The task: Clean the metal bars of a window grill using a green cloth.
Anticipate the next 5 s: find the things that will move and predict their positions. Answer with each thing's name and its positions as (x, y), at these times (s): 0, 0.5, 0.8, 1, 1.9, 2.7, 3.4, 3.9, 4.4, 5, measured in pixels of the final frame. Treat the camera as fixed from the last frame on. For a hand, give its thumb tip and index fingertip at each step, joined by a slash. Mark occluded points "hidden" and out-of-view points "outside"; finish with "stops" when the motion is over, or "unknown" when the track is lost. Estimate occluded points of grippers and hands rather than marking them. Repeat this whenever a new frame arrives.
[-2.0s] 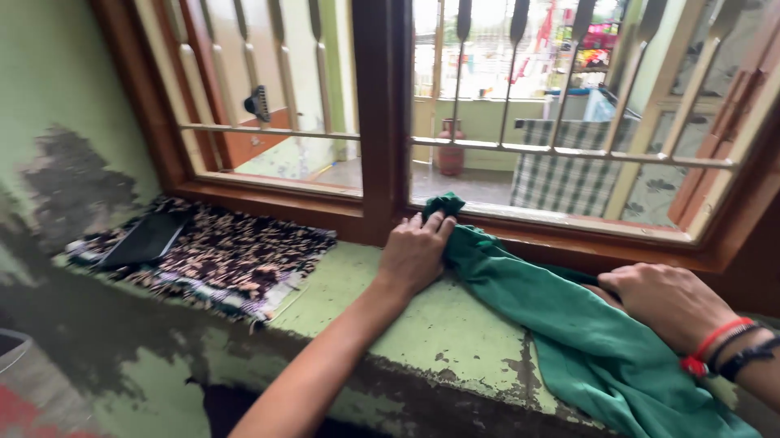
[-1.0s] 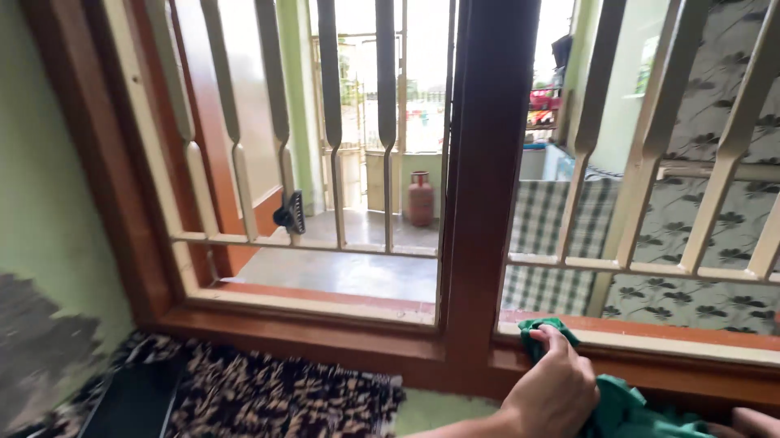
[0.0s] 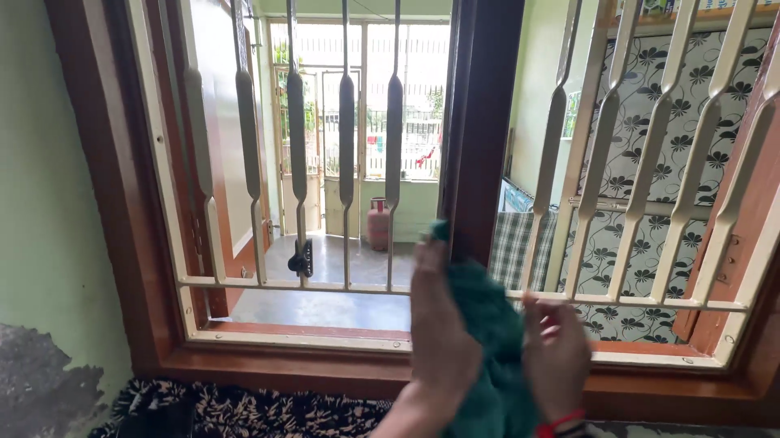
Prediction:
green cloth: (490, 347) (520, 282) (511, 198) (512, 169) (504, 88) (486, 123) (379, 120) (298, 155) (320, 121) (326, 130)
left hand: (465, 303)/(436, 248) (507, 236)/(504, 180) (545, 62)/outside (550, 9)/outside outside outside outside outside outside outside
right hand: (526, 307)/(534, 315) (515, 339)/(540, 312) (559, 122)/(571, 104) (549, 90)/(573, 75) (528, 37)/outside outside (364, 2)/outside (329, 49)/outside (366, 32)/outside (365, 36)/outside

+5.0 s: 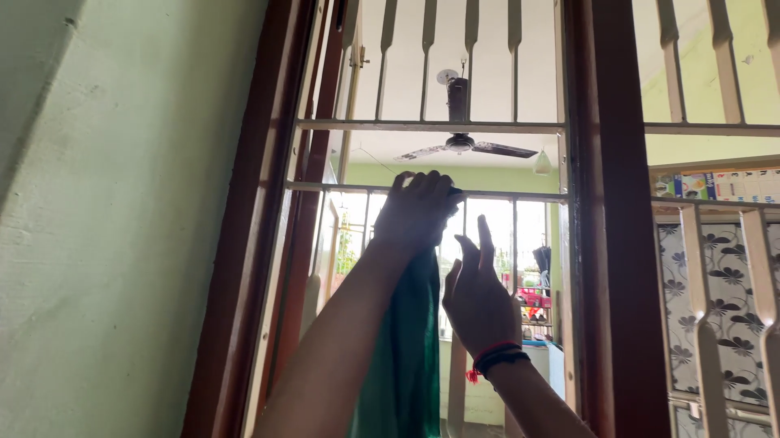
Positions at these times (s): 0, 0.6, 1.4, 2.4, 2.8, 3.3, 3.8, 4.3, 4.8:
green cloth: (406, 341) (330, 339) (329, 320) (330, 344) (305, 355) (323, 362) (329, 360) (329, 381) (315, 417)
left hand: (447, 209)/(454, 191) (372, 188)/(365, 182) (473, 181)/(478, 176) (327, 190)/(336, 180) (322, 186)/(323, 173) (338, 200)/(313, 176) (343, 203)/(317, 189) (341, 221)/(325, 214) (339, 271)/(319, 266)
right hand: (452, 267)/(457, 236) (450, 266)/(463, 225) (439, 285)/(456, 247) (466, 277)/(483, 239) (470, 276)/(486, 239) (471, 281)/(487, 246) (471, 279)/(487, 243) (475, 283)/(491, 245) (480, 281)/(496, 244)

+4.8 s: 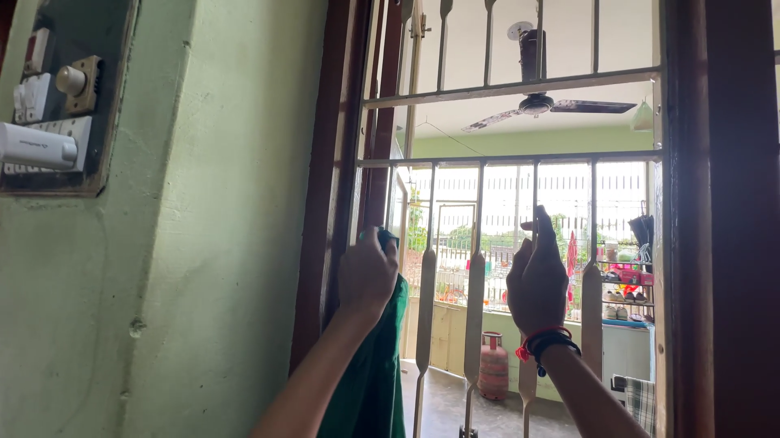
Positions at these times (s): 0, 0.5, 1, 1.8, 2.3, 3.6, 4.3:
green cloth: (378, 359) (400, 330) (402, 325) (383, 369) (396, 437) outside outside
left hand: (393, 238)/(377, 235) (394, 175)/(385, 182) (404, 178)/(390, 183) (391, 256)/(392, 255) (394, 313)/(401, 316) (383, 346)/(393, 342) (393, 371)/(388, 386)
right hand: (527, 243)/(543, 206) (531, 248)/(545, 210) (534, 251)/(549, 212) (513, 266)/(537, 240) (534, 265)/(560, 251) (546, 385)/(566, 352) outside/(564, 390)

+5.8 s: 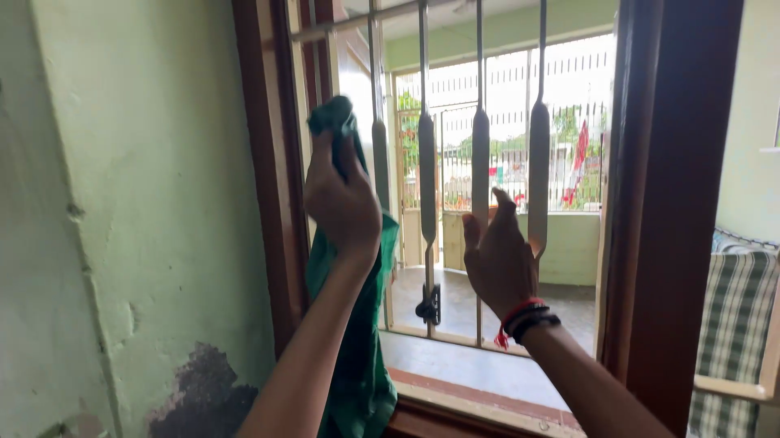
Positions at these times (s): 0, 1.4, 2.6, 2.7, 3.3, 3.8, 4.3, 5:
green cloth: (363, 310) (383, 266) (377, 252) (380, 259) (386, 266) (387, 308) (379, 321) (389, 354)
left hand: (344, 141)/(331, 131) (375, 84)/(364, 94) (370, 86)/(365, 103) (371, 109)/(368, 122) (375, 143)/(395, 151) (381, 214)/(398, 220) (370, 224)/(395, 237) (388, 263)/(379, 261)
right hand: (469, 218)/(499, 193) (466, 182)/(483, 150) (462, 176)/(478, 148) (463, 176)/(478, 149) (471, 174)/(486, 146) (472, 174)/(484, 144) (470, 173)/(482, 142) (475, 207)/(481, 178)

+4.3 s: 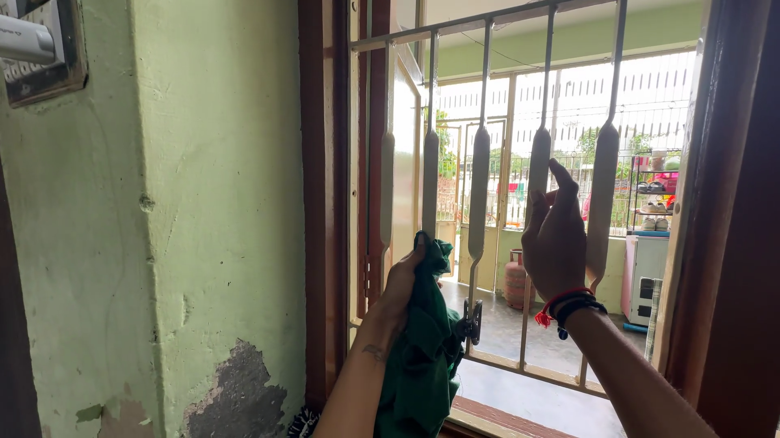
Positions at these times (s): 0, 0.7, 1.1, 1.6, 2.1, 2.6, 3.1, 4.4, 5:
green cloth: (423, 341) (433, 377) (448, 381) (487, 289) (493, 251) (484, 277) (473, 287) (486, 364) (500, 345)
left hand: (419, 238)/(443, 254) (436, 281)/(425, 277) (432, 323)/(424, 311) (497, 122)/(483, 93) (477, 74)/(458, 58) (487, 106)/(469, 111) (480, 156)/(471, 168) (475, 306)/(460, 299) (486, 339)/(467, 305)
right hand: (536, 195)/(552, 163) (539, 232)/(548, 201) (549, 379)/(518, 342) (533, 208)/(543, 170) (535, 189)/(545, 158) (579, 195)/(584, 148) (580, 194)/(586, 154) (583, 196)/(584, 160) (583, 199)/(585, 164)

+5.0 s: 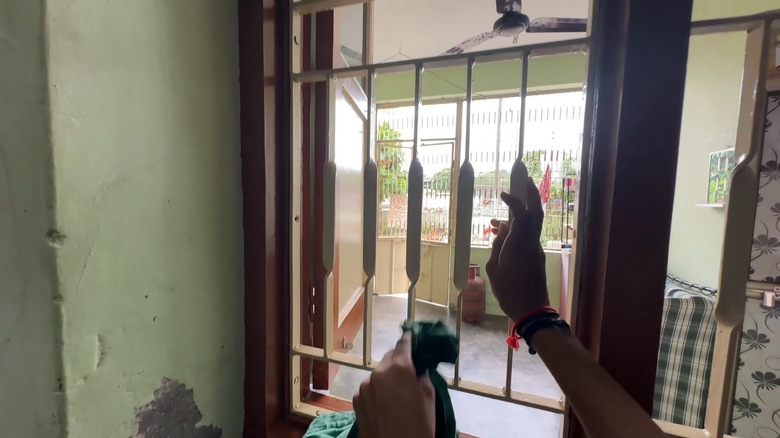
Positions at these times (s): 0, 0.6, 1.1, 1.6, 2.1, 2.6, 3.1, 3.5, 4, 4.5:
green cloth: (435, 371) (465, 287) (494, 238) (479, 230) (476, 231) (473, 254) (474, 264) (473, 281) (473, 293) (476, 318)
left hand: (422, 366)/(403, 333) (475, 131)/(399, 115) (446, 133)/(432, 135) (455, 86)/(426, 76) (445, 100)/(425, 87) (454, 116)/(428, 104) (453, 115)/(436, 107) (459, 138)/(442, 134) (455, 176)/(456, 181) (453, 220)/(459, 228)
right hand: (504, 226)/(503, 196) (479, 180)/(478, 177) (558, 116)/(560, 113) (477, 95)/(519, 74) (487, 91)/(514, 77) (492, 97)/(513, 93) (493, 103)/(503, 102) (496, 134)/(506, 138) (501, 166)/(506, 164) (508, 204)/(506, 211)

